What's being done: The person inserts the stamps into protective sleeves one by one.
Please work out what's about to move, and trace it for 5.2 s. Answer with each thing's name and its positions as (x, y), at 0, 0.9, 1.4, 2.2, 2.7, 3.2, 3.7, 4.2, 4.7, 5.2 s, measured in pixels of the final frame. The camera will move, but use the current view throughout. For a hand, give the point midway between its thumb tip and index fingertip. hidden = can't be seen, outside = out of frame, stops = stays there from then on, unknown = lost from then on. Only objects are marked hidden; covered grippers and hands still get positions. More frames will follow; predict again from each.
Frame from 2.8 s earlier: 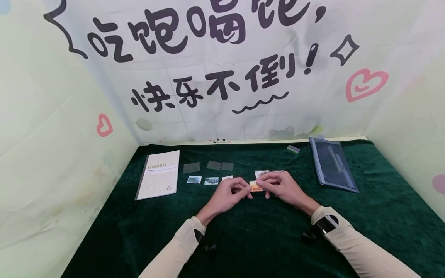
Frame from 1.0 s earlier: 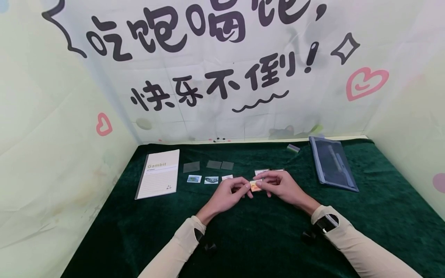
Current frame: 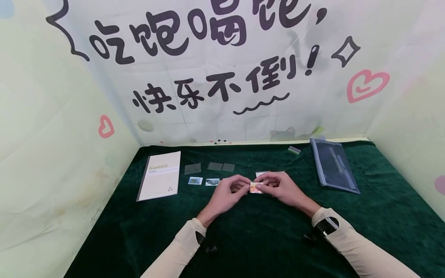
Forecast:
orange stamp: (256, 188) (248, 173) stops
clear stamp sleeve: (257, 188) (248, 173) stops
white stamp with red picture: (228, 180) (229, 181) (230, 176) (230, 176) (231, 176) (237, 177) (244, 179) (245, 181) stops
clear stamp sleeve: (228, 168) (228, 168) (228, 168) (228, 165) (233, 166) (249, 179) (255, 181) stops
left hand: (251, 185) (230, 179) (229, 173) (229, 172) (231, 172) (236, 174) (241, 178) (242, 178) (243, 178) (246, 181)
right hand: (258, 184) (248, 171) (246, 173) (232, 166) (237, 163) (254, 177) (257, 179) stops

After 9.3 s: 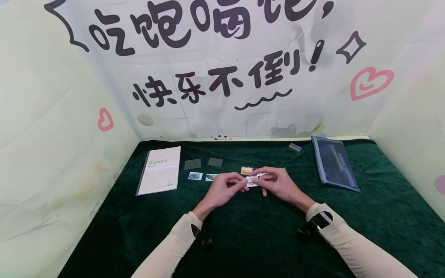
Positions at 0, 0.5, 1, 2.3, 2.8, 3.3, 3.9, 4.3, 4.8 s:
white stamp with red picture: (252, 181) (253, 182) (252, 182) (252, 185) (246, 182) (230, 168) stops
clear stamp sleeve: (253, 181) (253, 182) (253, 182) (252, 185) (246, 182) (230, 168) stops
left hand: (248, 182) (249, 183) (249, 183) (248, 185) (216, 176) (214, 177) (213, 173) stops
right hand: (255, 177) (255, 176) (255, 177) (254, 179) (247, 178) (230, 166) (230, 167) (221, 161) (218, 163)

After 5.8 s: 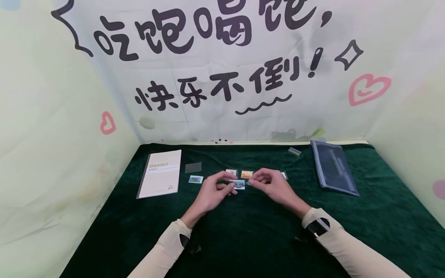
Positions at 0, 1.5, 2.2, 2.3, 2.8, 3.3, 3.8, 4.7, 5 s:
dark teal stamp: (238, 185) (246, 186) (247, 188) (247, 188) (249, 191) stops
clear stamp sleeve: (247, 184) (255, 188) (255, 188) (255, 188) (253, 191) stops
left hand: (236, 182) (241, 186) (242, 188) (242, 188) (245, 191) (246, 192) stops
right hand: (251, 180) (261, 189) (261, 188) (261, 188) (259, 190) stops

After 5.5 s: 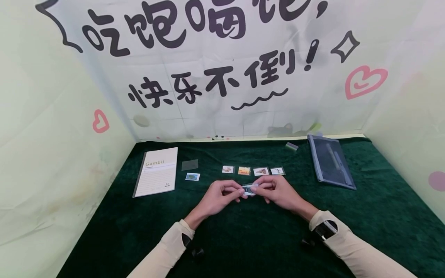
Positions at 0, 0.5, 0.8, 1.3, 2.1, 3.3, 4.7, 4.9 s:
dark teal stamp: (248, 190) (247, 189) (242, 189) (223, 173) (210, 168) hidden hidden (212, 167)
clear stamp sleeve: (249, 190) (248, 189) (242, 189) (223, 173) (210, 168) hidden hidden (212, 167)
light blue stamp: (193, 177) (193, 177) (193, 177) (193, 177) (191, 175) (190, 168) (223, 173) (236, 175)
clear stamp sleeve: (190, 164) (190, 164) (190, 164) (190, 164) (190, 164) (192, 161) (242, 179) (250, 184)
left hand: (244, 192) (243, 193) (237, 188) (196, 174) (192, 174) (192, 168) (225, 174) (237, 176)
right hand: (254, 188) (252, 185) (245, 186) (225, 170) (212, 166) (193, 163) (248, 178) (255, 185)

